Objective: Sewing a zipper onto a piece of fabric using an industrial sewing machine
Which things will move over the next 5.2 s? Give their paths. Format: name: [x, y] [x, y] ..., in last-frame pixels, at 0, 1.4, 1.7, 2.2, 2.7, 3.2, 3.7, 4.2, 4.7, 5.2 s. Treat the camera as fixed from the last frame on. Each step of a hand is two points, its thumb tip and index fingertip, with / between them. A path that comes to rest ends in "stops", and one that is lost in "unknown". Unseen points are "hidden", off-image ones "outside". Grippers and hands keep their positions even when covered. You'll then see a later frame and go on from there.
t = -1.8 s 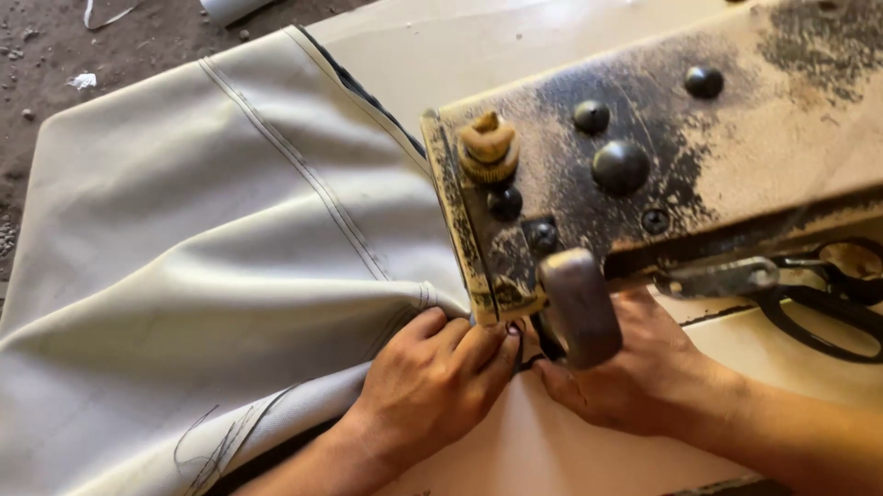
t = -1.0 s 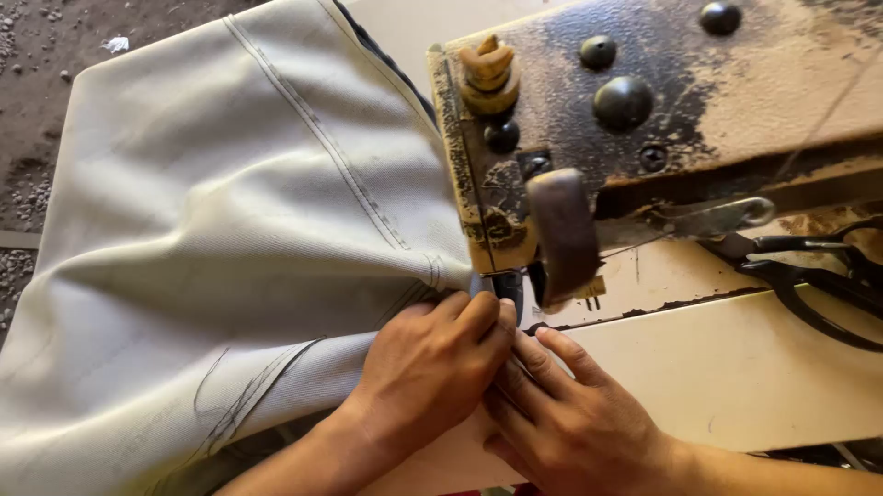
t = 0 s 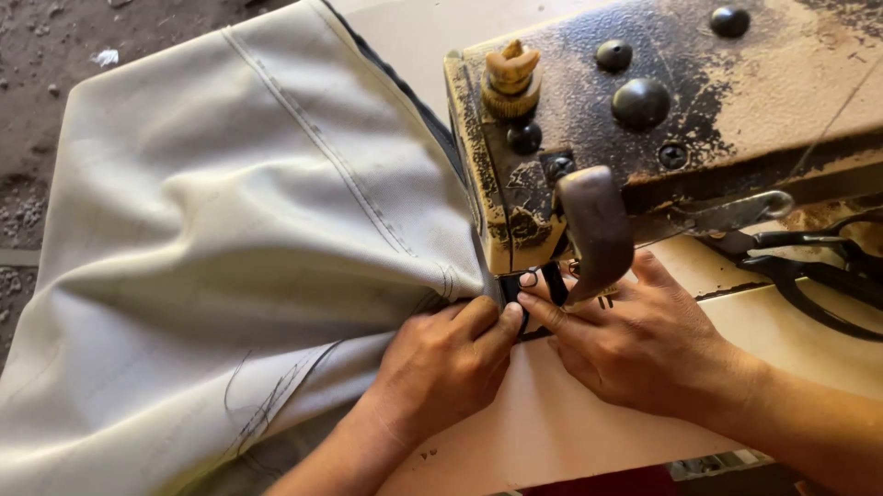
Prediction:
light grey fabric cover with black zipper edge: [248, 248] [238, 318] [241, 333] [222, 342] [206, 324] [206, 320] [208, 334] stops
small black thread snips: hidden [667, 193] [611, 279] [509, 348] [462, 342] [445, 342] [486, 342] [479, 361] [452, 368] [466, 362]
left hand: [502, 331]/[518, 307] [400, 416]/[404, 387] [414, 403]/[400, 372] [411, 402]/[415, 393] [380, 376]/[383, 373] [379, 377]/[383, 375] [387, 378]/[414, 355] [398, 408]/[415, 400] [398, 407]/[407, 406] [398, 415]/[399, 419]
right hand: [552, 325]/[522, 294] [658, 212]/[657, 175] [628, 288]/[610, 262] [508, 360]/[529, 340] [461, 352]/[476, 325] [442, 353]/[463, 330] [489, 364]/[491, 321] [475, 368]/[507, 356] [446, 380]/[490, 369] [459, 370]/[487, 351]

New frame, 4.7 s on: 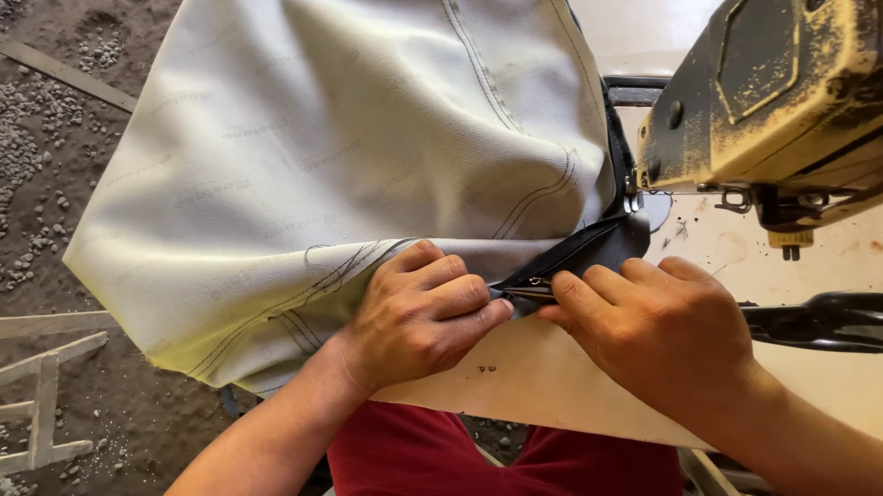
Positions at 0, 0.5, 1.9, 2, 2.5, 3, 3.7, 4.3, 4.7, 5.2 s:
light grey fabric cover with black zipper edge: [352, 172] [354, 168] [349, 194] [346, 190] [339, 194] [337, 197] [321, 194] stops
small black thread snips: [545, 292] [560, 291] [559, 310] [556, 309] [551, 309] [544, 305] [536, 305] [546, 304] [572, 323] [512, 317]
left hand: [504, 300]/[505, 306] [502, 308]/[494, 315] [502, 323]/[491, 335] [501, 323]/[491, 336] [498, 319]/[490, 333] [497, 318]/[490, 334] [483, 334]/[471, 354] [477, 340]/[465, 362] [465, 296]/[455, 324] [468, 344]/[454, 366]
right hand: [537, 300]/[582, 305] [550, 297]/[585, 288] [551, 329]/[592, 317] [547, 327]/[586, 317] [543, 323]/[578, 315] [535, 319]/[567, 304] [527, 316]/[564, 309] [539, 324]/[566, 305] [566, 352]/[578, 312] [505, 330]/[542, 326]

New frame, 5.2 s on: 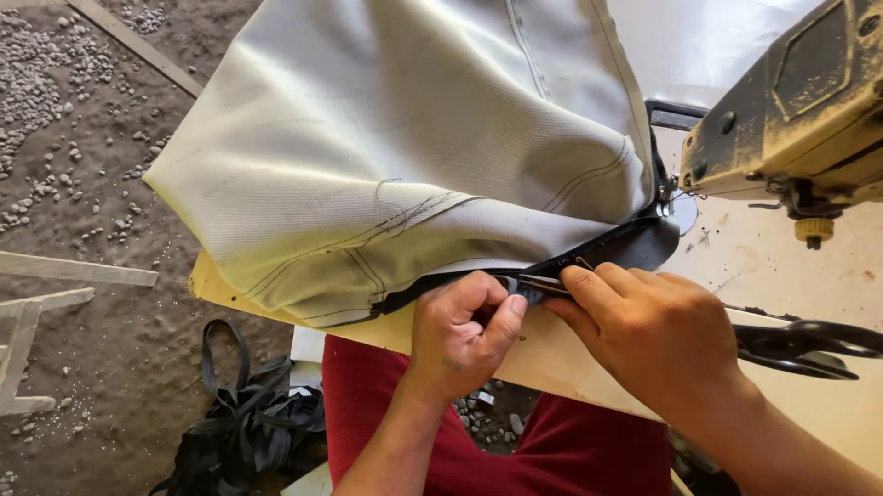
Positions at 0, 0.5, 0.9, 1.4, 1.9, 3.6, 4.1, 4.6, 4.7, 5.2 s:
light grey fabric cover with black zipper edge: [414, 145] [399, 150] [394, 152] [401, 155] [398, 157] [367, 167] [112, 169] [112, 169] [112, 169] [411, 138]
small black thread snips: [555, 285] [552, 285] [550, 284] [600, 291] [537, 294] [517, 293] [571, 211] [625, 130] [641, 178] hidden
left hand: [517, 299]/[500, 320] [516, 298]/[500, 319] [514, 299]/[499, 321] [502, 268]/[475, 298] [488, 308]/[474, 325] [484, 313]/[468, 332] [569, 396]/[557, 368] unknown
right hand: [547, 296]/[581, 296] [546, 296]/[576, 289] [543, 297]/[572, 285] [593, 308]/[610, 283] [530, 303]/[562, 305] [512, 303]/[555, 307] unknown

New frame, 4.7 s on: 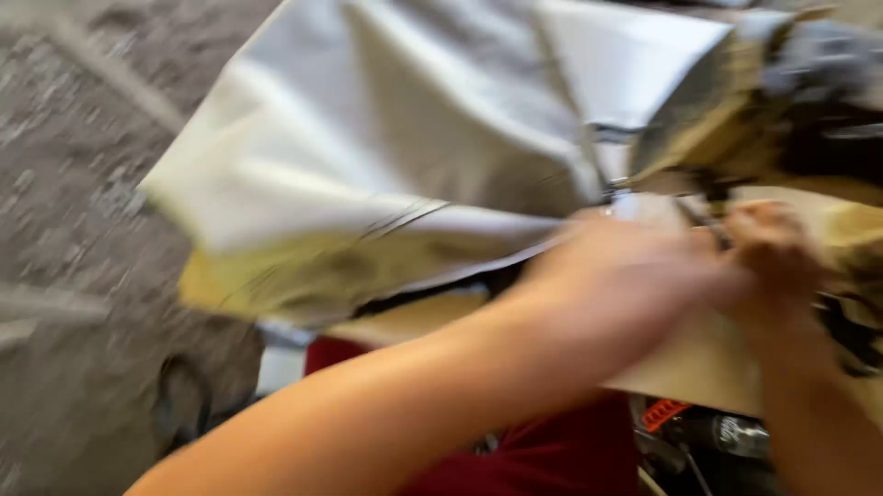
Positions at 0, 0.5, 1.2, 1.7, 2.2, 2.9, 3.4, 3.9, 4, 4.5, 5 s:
light grey fabric cover with black zipper edge: [386, 158] [544, 167] [530, 167] [548, 163] [548, 158] [537, 162] [537, 152] [544, 157] [564, 158] stops
small black thread snips: [704, 220] hidden hidden hidden hidden hidden hidden hidden hidden hidden [736, 319]
left hand: [704, 297]/[702, 307] [622, 312]/[609, 315] [638, 265]/[633, 251] [680, 307]/[703, 277] [677, 281]/[713, 270] [682, 293]/[695, 268] [680, 287]/[689, 276] [692, 288]/[704, 283] [692, 289]/[700, 286] [690, 287]/[693, 277] [686, 265]/[701, 269]
right hand: [683, 225]/[695, 217] [676, 336]/[694, 301] [628, 339]/[662, 289] [600, 352]/[625, 301] [598, 347]/[628, 298] [602, 355]/[631, 298] [595, 362]/[627, 299] [614, 354]/[631, 314] [674, 339]/[680, 324] [842, 331]/[853, 327] [796, 356]/[763, 320]

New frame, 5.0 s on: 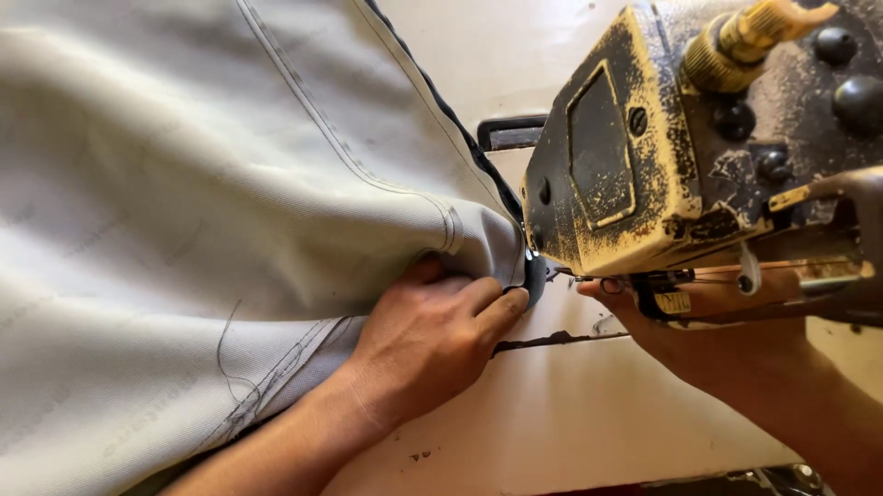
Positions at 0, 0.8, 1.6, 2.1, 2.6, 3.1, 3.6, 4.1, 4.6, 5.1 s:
light grey fabric cover with black zipper edge: [235, 220] [249, 209] [250, 213] [250, 215] [234, 201] [261, 195] [242, 197] [254, 192] [237, 156] [242, 146]
small black thread snips: [588, 278] [562, 274] [571, 279] [561, 282] hidden hidden hidden hidden hidden hidden
left hand: [497, 301]/[518, 298] [512, 303]/[532, 289] [507, 307]/[530, 293] [510, 307]/[523, 299] [509, 302]/[518, 283] [514, 325]/[534, 304] [520, 317]/[536, 298] [525, 315]/[540, 299] [505, 316]/[501, 308] [514, 312]/[533, 286]
right hand: [657, 302]/[614, 274] [693, 265]/[577, 287] [630, 298]/[595, 268] [666, 268]/[571, 296] [513, 388]/[517, 326] [493, 428]/[500, 369] [575, 326]/[550, 287] [574, 324]/[552, 291] [551, 359]/[541, 303] [639, 394]/[642, 357]

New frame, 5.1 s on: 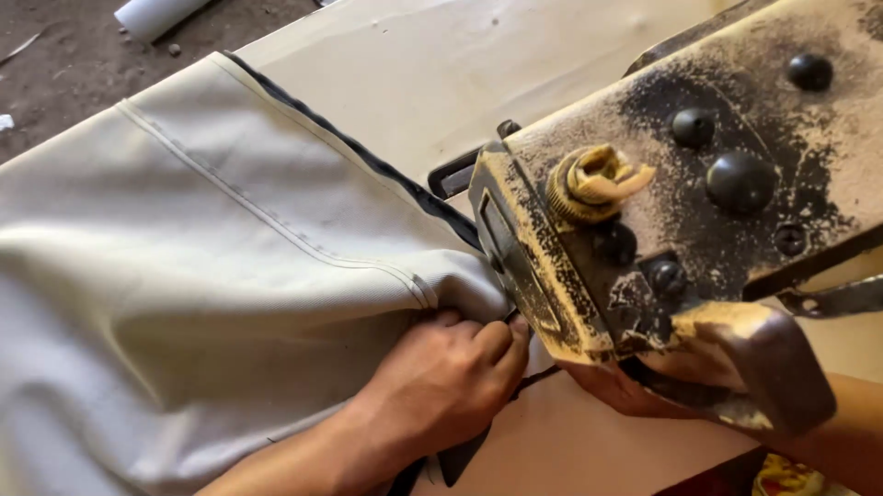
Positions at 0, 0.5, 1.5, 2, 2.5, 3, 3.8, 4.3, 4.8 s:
light grey fabric cover with black zipper edge: [214, 282] [225, 292] [220, 318] [223, 331] [220, 327] [214, 361] [211, 340] [217, 339] [211, 352]
left hand: [514, 359]/[524, 326] [513, 352]/[520, 361] [510, 348]/[506, 348] [516, 355]/[521, 355] [517, 360]/[523, 368] [497, 364]/[506, 335] [491, 348]/[505, 336] [508, 348]/[518, 328] [503, 352]/[517, 343]
right hand: [675, 374]/[666, 334] [558, 343]/[572, 338] [557, 457]/[513, 425] [557, 391]/[589, 392] [558, 332]/[579, 332] outside/[521, 449] [542, 403]/[527, 358] [545, 328]/[560, 332] [545, 324]/[533, 313]

